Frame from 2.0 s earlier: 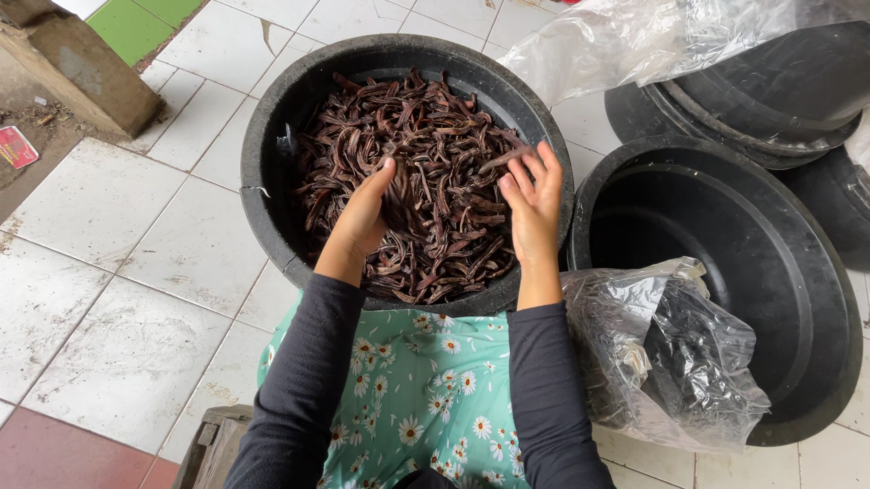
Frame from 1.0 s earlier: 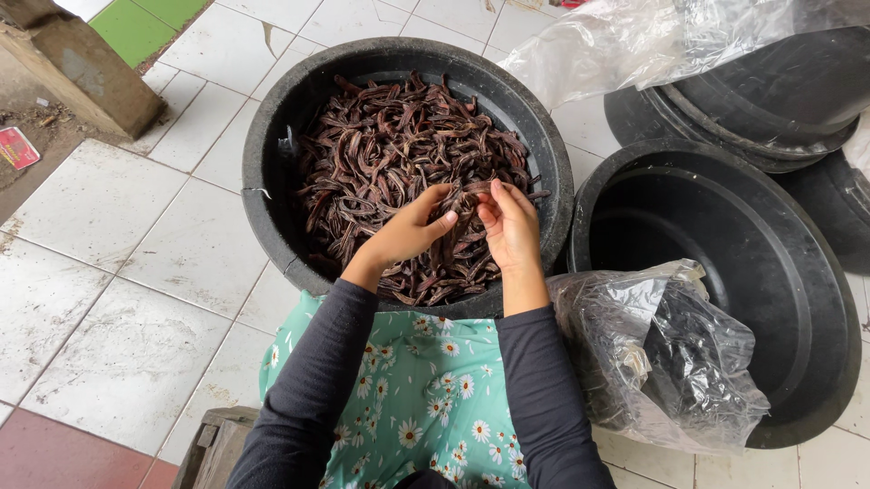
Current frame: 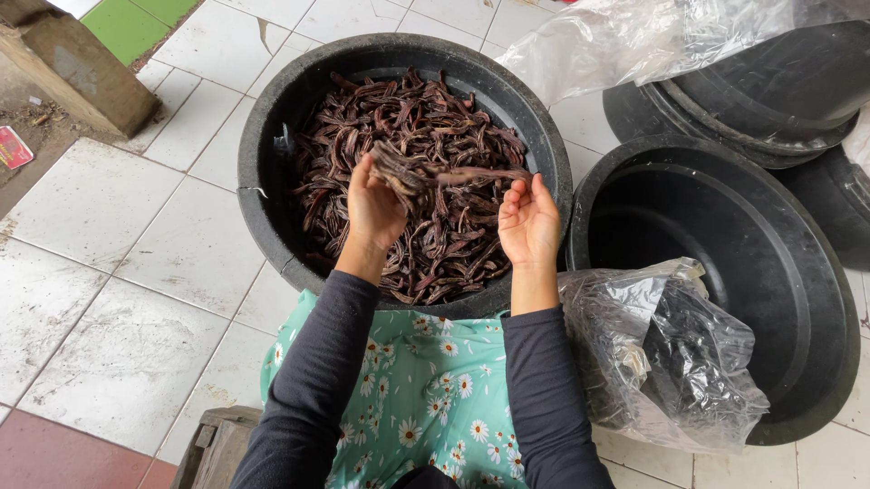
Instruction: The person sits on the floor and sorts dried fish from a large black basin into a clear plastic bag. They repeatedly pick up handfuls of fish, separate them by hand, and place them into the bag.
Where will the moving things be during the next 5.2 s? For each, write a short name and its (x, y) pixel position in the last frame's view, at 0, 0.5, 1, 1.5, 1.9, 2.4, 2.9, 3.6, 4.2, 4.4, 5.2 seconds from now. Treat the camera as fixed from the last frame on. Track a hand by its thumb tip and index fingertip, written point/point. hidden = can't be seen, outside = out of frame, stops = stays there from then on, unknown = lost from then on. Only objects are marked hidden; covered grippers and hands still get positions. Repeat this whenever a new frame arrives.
clump of dark brown dried fish: (401, 174) (417, 185) (408, 180) (400, 166) (413, 168) (438, 168) (400, 164) (437, 180) (414, 173) (429, 173) (426, 183)
left hand: (365, 147)/(395, 156) (419, 179)/(425, 158) (419, 176)/(418, 156) (418, 177)/(421, 151) (436, 176)/(433, 168) (456, 175)/(451, 167) (424, 176)/(414, 166) (457, 200)/(453, 177) (410, 149)/(424, 166) (440, 204)/(441, 185) (410, 159)/(423, 167)
right hand: (541, 178)/(530, 185) (508, 181)/(501, 165) (500, 183)/(502, 173) (474, 178)/(481, 173) (475, 176)/(482, 173) (461, 185)/(460, 182) (517, 166)/(523, 163) (458, 181)/(457, 171) (450, 194)/(446, 182) (493, 157)/(491, 153) (438, 212)/(449, 166)

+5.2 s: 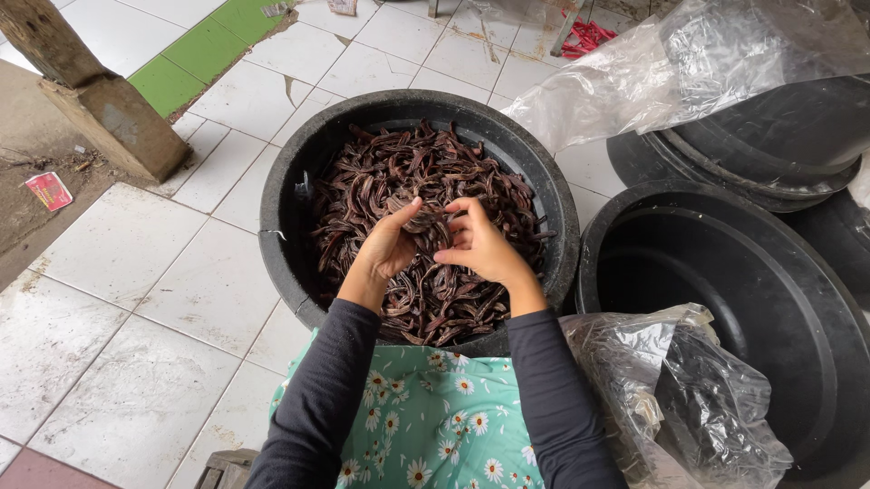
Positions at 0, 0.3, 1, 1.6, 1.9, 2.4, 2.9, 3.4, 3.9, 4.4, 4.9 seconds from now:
clump of dark brown dried fish: (427, 225) (422, 219) (432, 209) (410, 203) (363, 192) (416, 215) (410, 217) (422, 218) stops
left hand: (412, 203)/(425, 210) (436, 252)/(427, 215) (452, 230)/(449, 213) (431, 227)/(423, 207) (390, 206)/(368, 187) (437, 229)/(428, 201) (419, 228)/(421, 210) (434, 236)/(434, 222) (414, 208)/(424, 208) (419, 230)/(421, 210) (416, 209)/(429, 210)
right hand: (438, 253)/(448, 209) (481, 204)/(476, 194) (466, 208)/(476, 199) (459, 215)/(458, 206) (477, 207)/(485, 179) (444, 239)/(442, 229) (489, 207)/(508, 186) (495, 212)/(499, 209) (462, 216)/(468, 201) (487, 204)/(486, 202) (496, 203)/(502, 196)

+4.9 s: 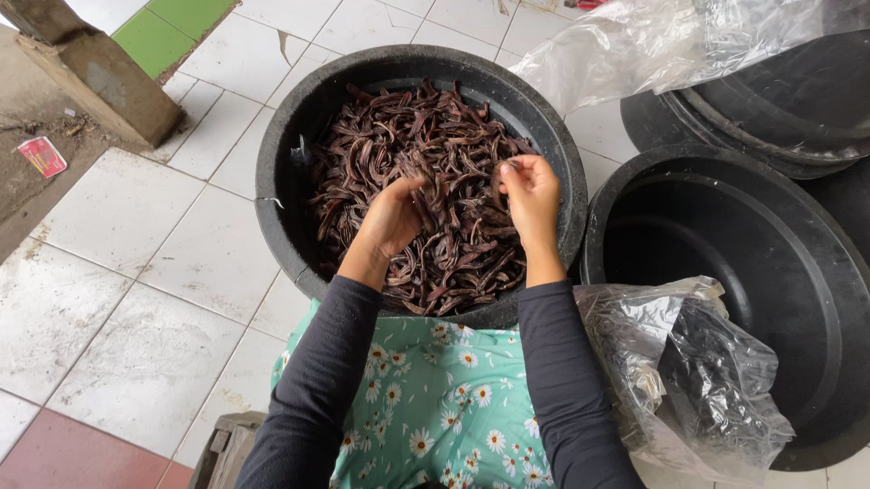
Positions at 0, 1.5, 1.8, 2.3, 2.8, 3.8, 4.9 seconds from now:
clump of dark brown dried fish: (423, 193) (455, 207) (443, 182) (439, 199) (455, 183) (431, 181) (433, 181)
left hand: (419, 178)/(433, 178) (450, 189)/(461, 186) (444, 190)/(432, 178) (441, 203)/(449, 194) (459, 200)/(451, 184) (423, 175)/(433, 163) (443, 190)/(434, 163)
right hand: (503, 171)/(509, 164) (506, 180)/(521, 153) (455, 208)/(456, 187) (531, 169)/(524, 171) (462, 193)/(476, 179) (493, 180)/(499, 156) (467, 205)/(474, 182)

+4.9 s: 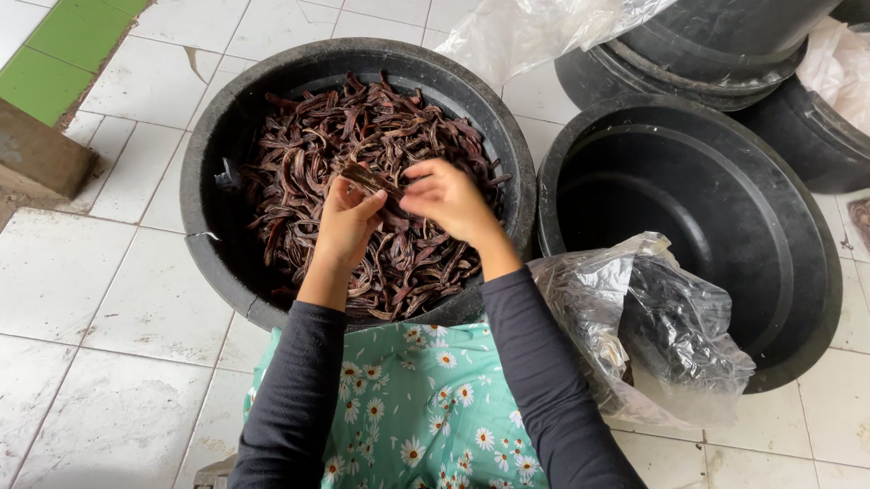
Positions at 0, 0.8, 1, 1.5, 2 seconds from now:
clump of dark brown dried fish: (368, 183) (376, 188) (353, 190) (367, 182) (314, 183)
left hand: (379, 191)/(366, 164) (371, 209)/(364, 185) (347, 210)/(341, 189) (381, 196)/(384, 175) (325, 196)/(317, 187)
right hand: (407, 203)/(412, 177) (429, 176)/(420, 175) (485, 159)/(476, 158) (396, 220)/(398, 181) (481, 182)/(473, 173)

